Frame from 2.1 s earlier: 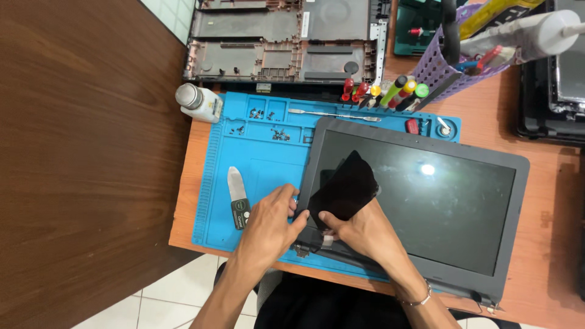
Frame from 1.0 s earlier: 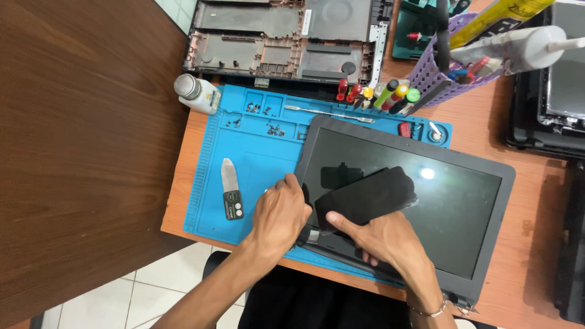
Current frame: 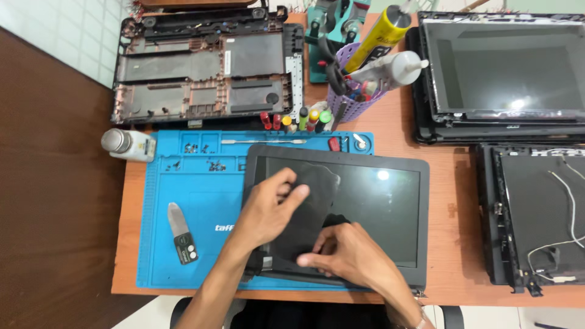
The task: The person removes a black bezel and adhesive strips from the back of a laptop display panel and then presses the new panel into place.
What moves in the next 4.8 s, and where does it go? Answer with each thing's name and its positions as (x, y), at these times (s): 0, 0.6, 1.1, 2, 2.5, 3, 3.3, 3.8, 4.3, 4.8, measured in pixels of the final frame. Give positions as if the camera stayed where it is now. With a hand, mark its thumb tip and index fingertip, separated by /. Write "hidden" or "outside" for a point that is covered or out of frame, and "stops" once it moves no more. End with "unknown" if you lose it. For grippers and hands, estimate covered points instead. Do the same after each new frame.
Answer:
thin dark plastic sheet: (305, 215) (297, 214) (308, 211) (302, 212) (306, 213) (307, 211) (306, 210) (316, 207) (323, 205) (328, 198)
left hand: (305, 189)/(296, 189) (285, 174)/(280, 196) (289, 176)/(288, 197) (278, 174)/(277, 197) (282, 175)/(283, 197) (281, 169)/(287, 181) (282, 171)/(286, 190) (289, 170)/(291, 185) (291, 176)/(293, 200) (294, 179)/(300, 195)
right hand: (306, 261)/(322, 258) (348, 167)/(344, 148) (345, 171)/(347, 154) (347, 170)/(347, 155) (348, 171)/(349, 157) (347, 172)/(347, 156) (347, 172)/(347, 155) (348, 172)/(345, 156) (361, 169)/(347, 156) (361, 168)/(347, 156)

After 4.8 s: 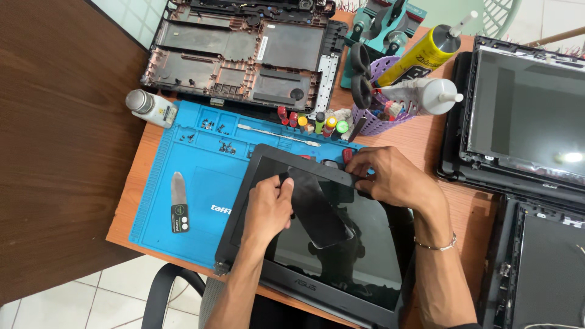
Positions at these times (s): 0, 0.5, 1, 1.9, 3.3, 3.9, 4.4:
thin dark plastic sheet: (319, 207) (315, 214) (321, 216) (332, 221) (326, 223) (332, 226) (335, 227)
left hand: (291, 179)/(293, 196) (289, 177)/(283, 196) (297, 179)/(293, 183) (306, 182)/(309, 192) (308, 182)/(303, 185) (311, 182)/(310, 201) (313, 183)/(305, 204)

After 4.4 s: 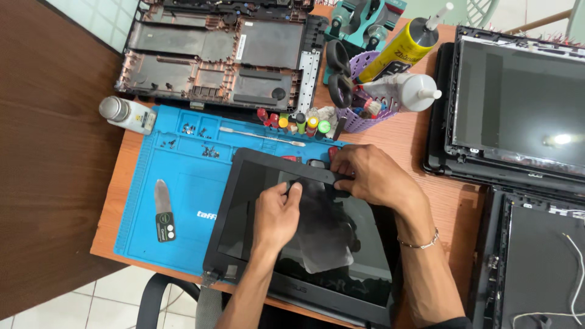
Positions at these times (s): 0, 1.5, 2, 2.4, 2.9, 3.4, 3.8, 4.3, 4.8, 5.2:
thin dark plastic sheet: (323, 227) (277, 205) (267, 204) (275, 200) (286, 200) (292, 195) (290, 198) (288, 198) (291, 200) (294, 207)
left hand: (298, 184)/(292, 206) (251, 172)/(254, 188) (239, 170)/(245, 182) (244, 168)/(251, 184) (253, 173)/(260, 184) (257, 176)/(262, 184) (254, 176)/(254, 178) (249, 172)/(252, 184) (257, 175)/(263, 187) (258, 171)/(256, 182)

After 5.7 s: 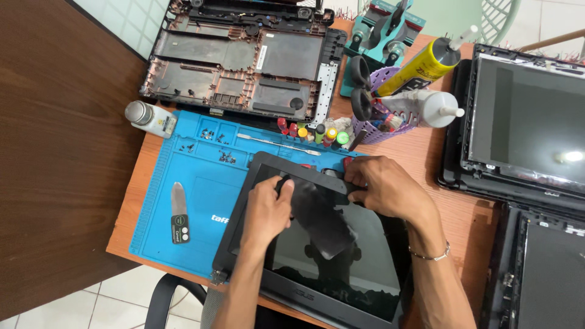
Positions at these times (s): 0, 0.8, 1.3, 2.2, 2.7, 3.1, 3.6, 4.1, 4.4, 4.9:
ASUS laptop display with black bezel: (319, 241) (322, 242) (321, 243) (322, 243) (322, 243) (321, 244) (322, 247) stops
thin dark plastic sheet: (320, 218) (316, 221) (316, 223) (318, 224) (316, 224) (335, 232) (332, 233) (326, 236) stops
left hand: (292, 179)/(293, 193) (287, 180)/(281, 192) (289, 180)/(284, 189) (295, 181)/(284, 188) (326, 231)/(309, 193) (358, 249)/(330, 206) (342, 238)/(320, 195) (292, 185)/(311, 167) (295, 182)/(300, 175) (303, 184)/(301, 174)
right hand: (354, 201)/(353, 181) (370, 201)/(370, 185) (367, 203)/(367, 189) (367, 203)/(368, 188) (368, 205)/(367, 189) (369, 205)/(369, 190) (367, 208)/(367, 193) (342, 203)/(343, 183) (338, 204)/(343, 189) (329, 201)/(335, 185)

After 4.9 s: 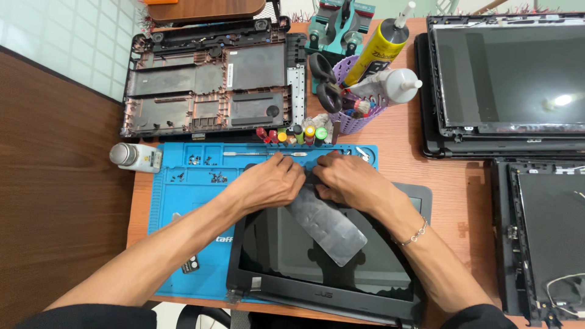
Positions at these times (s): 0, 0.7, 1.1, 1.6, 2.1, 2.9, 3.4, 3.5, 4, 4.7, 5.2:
ASUS laptop display with black bezel: (327, 239) (326, 240) (327, 239) (323, 245) (322, 245) (335, 252) (339, 237) (338, 233) (330, 233) (321, 239) (313, 246)
left hand: (291, 183)/(287, 174) (282, 182)/(283, 173) (281, 184)/(287, 174) (311, 222)/(287, 186) (282, 213)/(276, 215) outside/(315, 294) outside/(232, 291) outside/(225, 293) (256, 297)/(258, 307) (247, 273)/(241, 289) (236, 294)/(231, 292)
right hand: (320, 192)/(322, 176) (324, 193)/(326, 177) (328, 193)/(332, 179) (359, 240)/(363, 228) outside/(357, 295) outside/(379, 291) (405, 318)/(394, 272) (401, 313)/(397, 265) (402, 301)/(393, 267) (389, 307)/(382, 271) (395, 293)/(391, 270)

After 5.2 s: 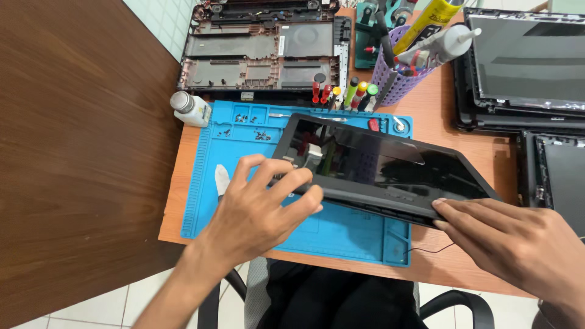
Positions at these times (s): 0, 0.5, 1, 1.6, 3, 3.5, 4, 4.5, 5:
ASUS laptop display with black bezel: (382, 172) (391, 174) (397, 174) (399, 176) (382, 170) (382, 171) (378, 169) (373, 166) (368, 167)
left hand: (313, 201)/(313, 193) (316, 216)/(300, 197) (308, 209)/(304, 198) (312, 210)/(311, 200) (293, 215)/(287, 192) (287, 212)/(284, 189) (304, 215)/(285, 187) (308, 213)/(288, 183) (302, 206)/(288, 188)
right hand: (451, 232)/(447, 211) (453, 236)/(443, 211) (460, 233)/(449, 206) (350, 238)/(355, 180) (315, 219)/(340, 195) (315, 214)/(336, 193) (315, 211)/(337, 192) (317, 215)/(340, 196) (318, 213)/(343, 193)

